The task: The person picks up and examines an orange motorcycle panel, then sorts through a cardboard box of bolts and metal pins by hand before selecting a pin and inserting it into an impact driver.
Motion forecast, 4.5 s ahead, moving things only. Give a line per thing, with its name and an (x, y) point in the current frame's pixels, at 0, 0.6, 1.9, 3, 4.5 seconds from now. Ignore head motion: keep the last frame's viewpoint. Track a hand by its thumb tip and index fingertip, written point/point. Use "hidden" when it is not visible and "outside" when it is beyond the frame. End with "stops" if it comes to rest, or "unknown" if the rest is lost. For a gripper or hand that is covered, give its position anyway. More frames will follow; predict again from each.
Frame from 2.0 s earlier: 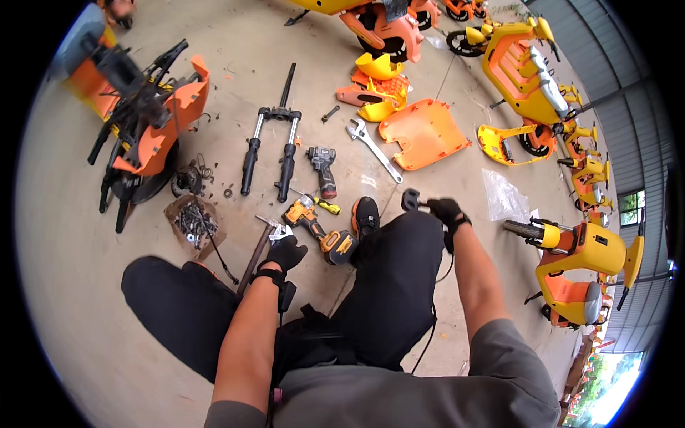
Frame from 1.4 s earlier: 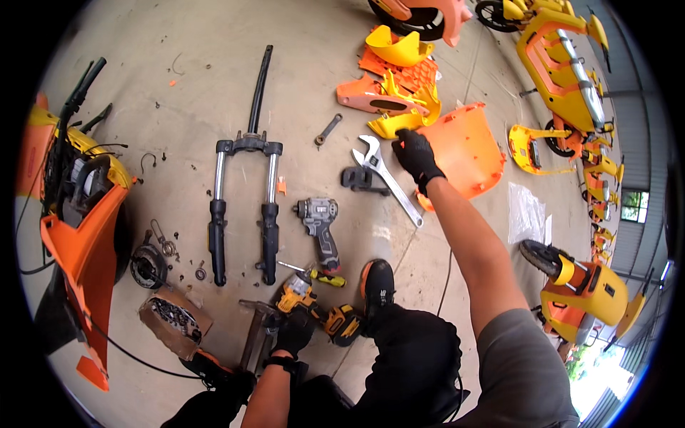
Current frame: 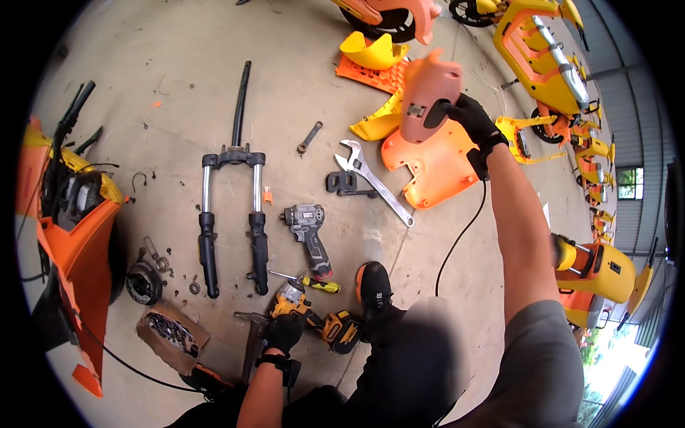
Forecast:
orange handlebar cover panel with oval slot: (428, 98) (460, 119) (348, 413) outside (299, 360)
left hand: (298, 320)/(303, 315) (306, 318)/(299, 325) outside/(285, 426) outside (261, 376)/(251, 371)
right hand: (444, 105)/(439, 96) (486, 119)/(478, 114) outside outside/(258, 420) (318, 240)/(335, 226)

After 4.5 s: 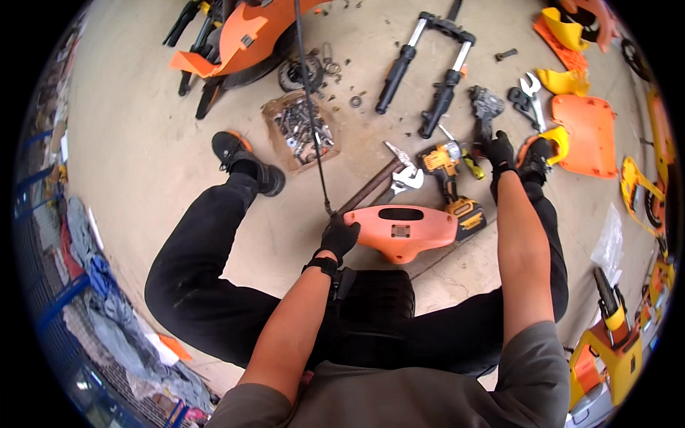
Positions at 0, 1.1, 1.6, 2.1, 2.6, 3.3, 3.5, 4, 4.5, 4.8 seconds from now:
grey cordless impact driver: (485, 111) (642, 136) (578, 248) (519, 170) (498, 138) stops
yellow and black impact wrench: (451, 187) (451, 187) (451, 187) (451, 187) (450, 186) (448, 196) (453, 202) (444, 193) (450, 199) (450, 198)
small metal driver bit: hidden hidden hidden hidden (470, 143) (459, 146) (455, 147) (445, 150) hidden hidden
left hand: (356, 224)/(345, 216) (361, 212)/(355, 213) (375, 214)/(369, 196) (387, 219)/(381, 200) (434, 174)/(424, 157) (454, 169)/(457, 142) (461, 173)/(471, 144) (443, 156)/(451, 142) (448, 156)/(452, 145) (450, 154)/(453, 143)
right hand: (480, 134)/(495, 134) (630, 144)/(617, 127) (529, 256)/(543, 212) (496, 182)/(498, 176) (490, 149)/(504, 153) (470, 143)/(465, 148) (484, 153)/(479, 152) (453, 157)/(453, 151) (455, 157)/(459, 152) (457, 155)/(461, 152)

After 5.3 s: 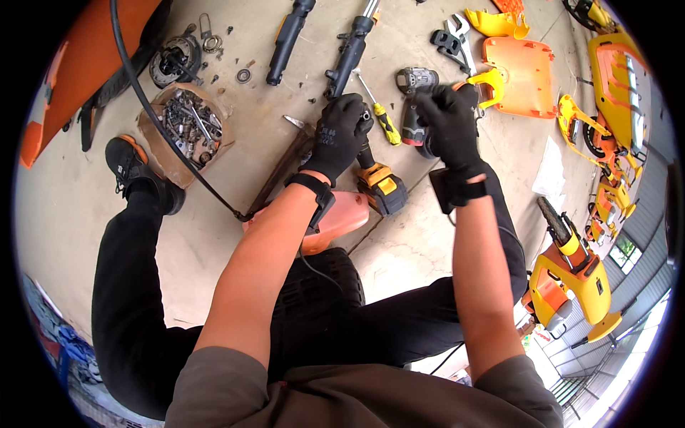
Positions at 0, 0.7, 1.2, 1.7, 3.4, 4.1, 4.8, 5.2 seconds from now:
yellow and black impact wrench: (369, 160) (369, 159) (366, 161) (363, 154) (534, 230) (167, 322) (112, 198) (86, 266)
adjustable wrench with dark handle: (317, 159) (317, 159) (317, 159) (317, 159) (514, 108) (73, 220) (123, 231) (123, 231)
left hand: (362, 120)/(363, 102) (355, 134)/(361, 99) (348, 133)/(362, 99) (326, 130)/(314, 101) (453, 142)/(450, 107) (86, 233)/(81, 227) (122, 225)/(97, 206) (97, 316)/(51, 266)
right hand: (420, 98)/(418, 99) (399, 115)/(403, 113) (386, 126)/(385, 129) (361, 160)/(363, 136) (509, 235)/(524, 206) (182, 351)/(134, 317) (117, 242)/(102, 208) (134, 240)/(112, 230)

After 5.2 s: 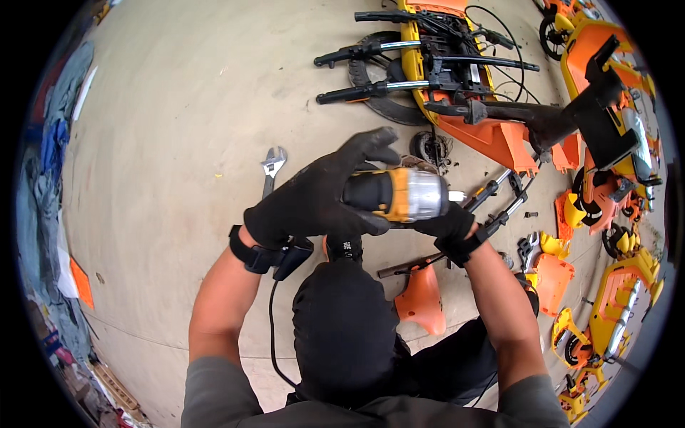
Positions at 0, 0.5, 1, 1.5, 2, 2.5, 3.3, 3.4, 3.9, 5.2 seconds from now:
small yellow U-shaped plastic cover: (527, 281) (527, 281) (527, 281) (527, 281) (527, 281) (527, 281) (529, 279) (529, 279) (544, 281) (549, 277)
yellow and black impact wrench: (398, 195) (345, 154) (288, 103) (279, 104) (259, 103) (280, 110) stops
large silver adjustable wrench: (529, 250) (529, 250) (529, 250) (529, 250) (529, 250) (529, 250) (529, 250) (529, 250) (529, 250) (511, 260)
left hand: (379, 228)/(393, 150) (346, 170)/(330, 132) (284, 108)/(269, 91) (265, 103)/(261, 87) (243, 100)/(232, 85) (283, 192)/(273, 176) (382, 250)/(373, 239) (383, 249)/(374, 238) (390, 235)/(381, 225) (391, 222)/(382, 215)
right hand: (394, 222)/(381, 196) (416, 213)/(412, 188) (455, 278)/(452, 261) (471, 290)/(470, 273) (578, 314)/(576, 304) (514, 315)/(512, 317) (512, 285)/(511, 289) (512, 285)/(511, 289) (529, 287)/(527, 288) (498, 292)/(502, 290)

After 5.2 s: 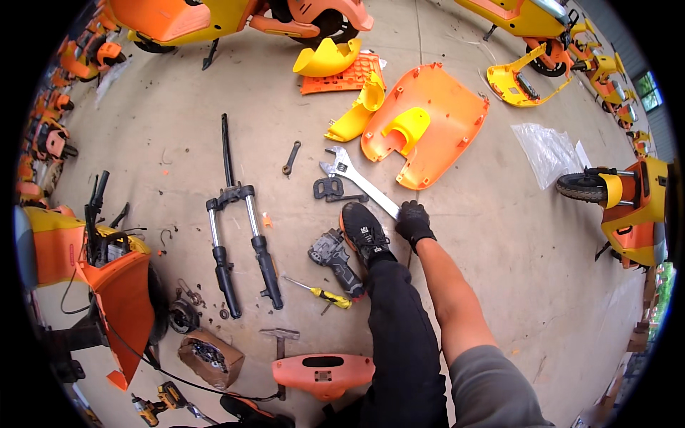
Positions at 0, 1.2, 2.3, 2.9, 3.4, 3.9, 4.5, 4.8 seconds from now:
large silver adjustable wrench: (364, 184) (278, 271) outside outside (207, 424) stops
left hand: (247, 360)/(242, 362) outside outside outside outside outside stops
right hand: (401, 219)/(404, 210) (451, 396)/(455, 364) outside (305, 415)/(301, 402) (321, 402)/(321, 391) (325, 403)/(322, 391) (329, 400)/(327, 386) (330, 398)/(329, 384)

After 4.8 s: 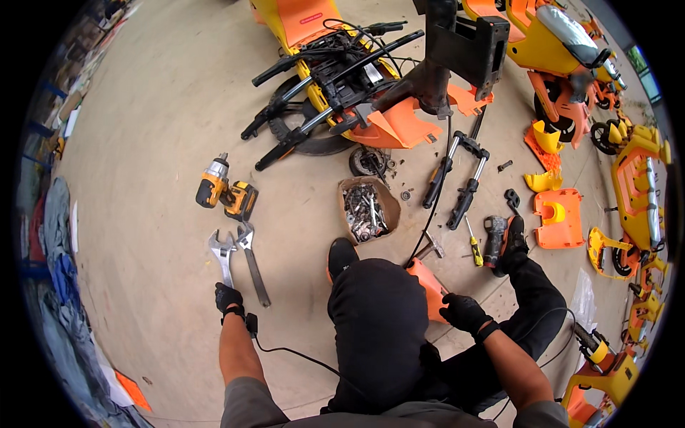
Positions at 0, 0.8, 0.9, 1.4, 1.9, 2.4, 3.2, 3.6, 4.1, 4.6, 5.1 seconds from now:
orange handlebar cover panel with oval slot: (430, 291) (430, 291) (430, 291) (430, 291) (430, 291) (430, 291) (416, 294) (423, 286) (439, 298) (447, 284) (431, 291)
large silver adjustable wrench: (224, 260) (291, 259) stops
left hand: (231, 288)/(223, 286) (282, 287)/(273, 282) (286, 286)/(276, 280) (280, 246)/(274, 236) (439, 255)/(433, 225) (510, 284)/(513, 260) (471, 262)/(484, 238) (466, 264)/(475, 240) (442, 288)/(448, 264) (459, 315)/(462, 299) (470, 305)/(467, 289)
right hand: (442, 312)/(444, 301) (440, 308)/(443, 297) (438, 308)/(441, 296) (434, 306)/(439, 297) (434, 303)/(440, 295) (449, 289)/(450, 279) (448, 296)/(447, 304) (463, 277)/(461, 282) (460, 269)/(459, 272) (464, 264)/(467, 262) (420, 225)/(418, 222)

